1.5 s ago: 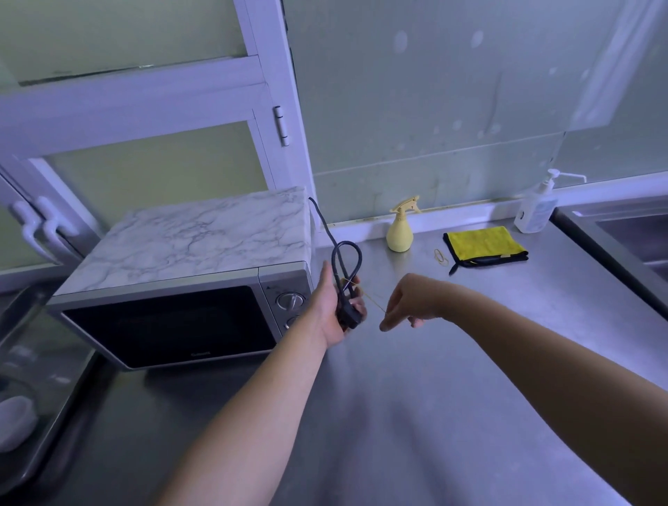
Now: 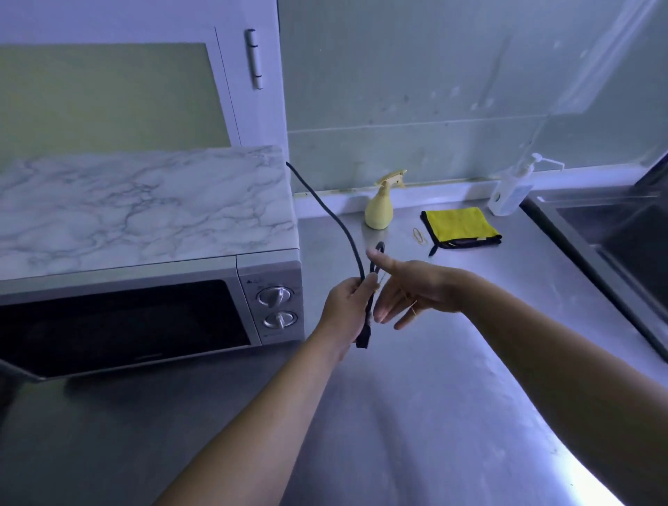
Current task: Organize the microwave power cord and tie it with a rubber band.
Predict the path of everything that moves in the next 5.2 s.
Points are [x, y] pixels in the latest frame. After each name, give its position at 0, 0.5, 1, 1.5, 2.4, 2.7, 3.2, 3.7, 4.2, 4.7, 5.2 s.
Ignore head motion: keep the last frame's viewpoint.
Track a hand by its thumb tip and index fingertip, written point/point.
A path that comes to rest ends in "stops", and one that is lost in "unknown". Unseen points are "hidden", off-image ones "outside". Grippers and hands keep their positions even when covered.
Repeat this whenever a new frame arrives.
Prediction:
black microwave power cord: [369, 282] [352, 287] [350, 297] [361, 291] [358, 303] [350, 308] [342, 310] [340, 308] [339, 308] [325, 313] [358, 305]
yellow rubber band: [413, 310] [387, 311] [364, 311] [360, 322] [374, 309] [363, 312] [352, 313] [351, 313] [352, 310] [335, 316] [366, 310]
left hand: [372, 271]/[380, 293] [353, 325]/[352, 302] [375, 331]/[375, 340] [356, 326]/[366, 329] [399, 318]/[392, 324] [388, 327]/[384, 332] [380, 344]/[369, 338] [363, 321]/[370, 329] [354, 339]/[360, 344] [346, 344]/[352, 349] [336, 378]/[322, 363]
right hand: [367, 249]/[376, 317] [347, 297]/[334, 313] [336, 304]/[346, 317] [358, 312]/[375, 316] [386, 331]/[383, 317] [388, 340]/[377, 337] [358, 339]/[359, 339] [360, 326]/[361, 337] [364, 311]/[369, 309] [365, 312]/[361, 321] [362, 325]/[374, 329]

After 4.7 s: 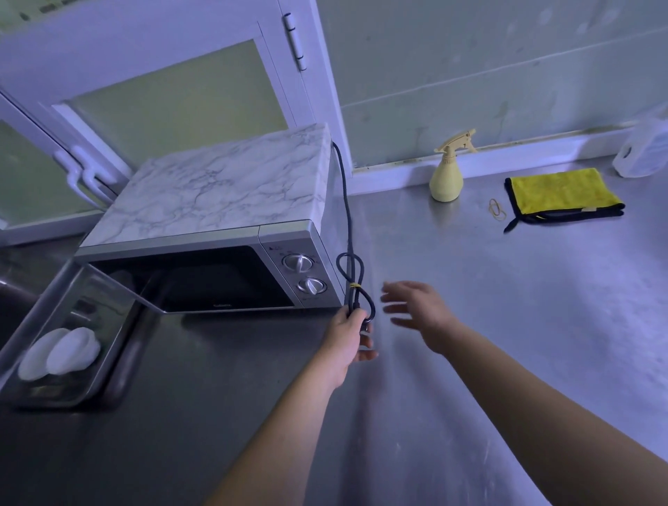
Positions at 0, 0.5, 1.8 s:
black microwave power cord: [354, 284] [399, 280] [302, 301]
yellow rubber band: [355, 286] [401, 285] hidden
left hand: [363, 313]/[368, 319] [354, 345]/[348, 330] [130, 234]/[109, 267]
right hand: [384, 285]/[382, 294] [396, 300]/[406, 304] [285, 222]/[306, 223]

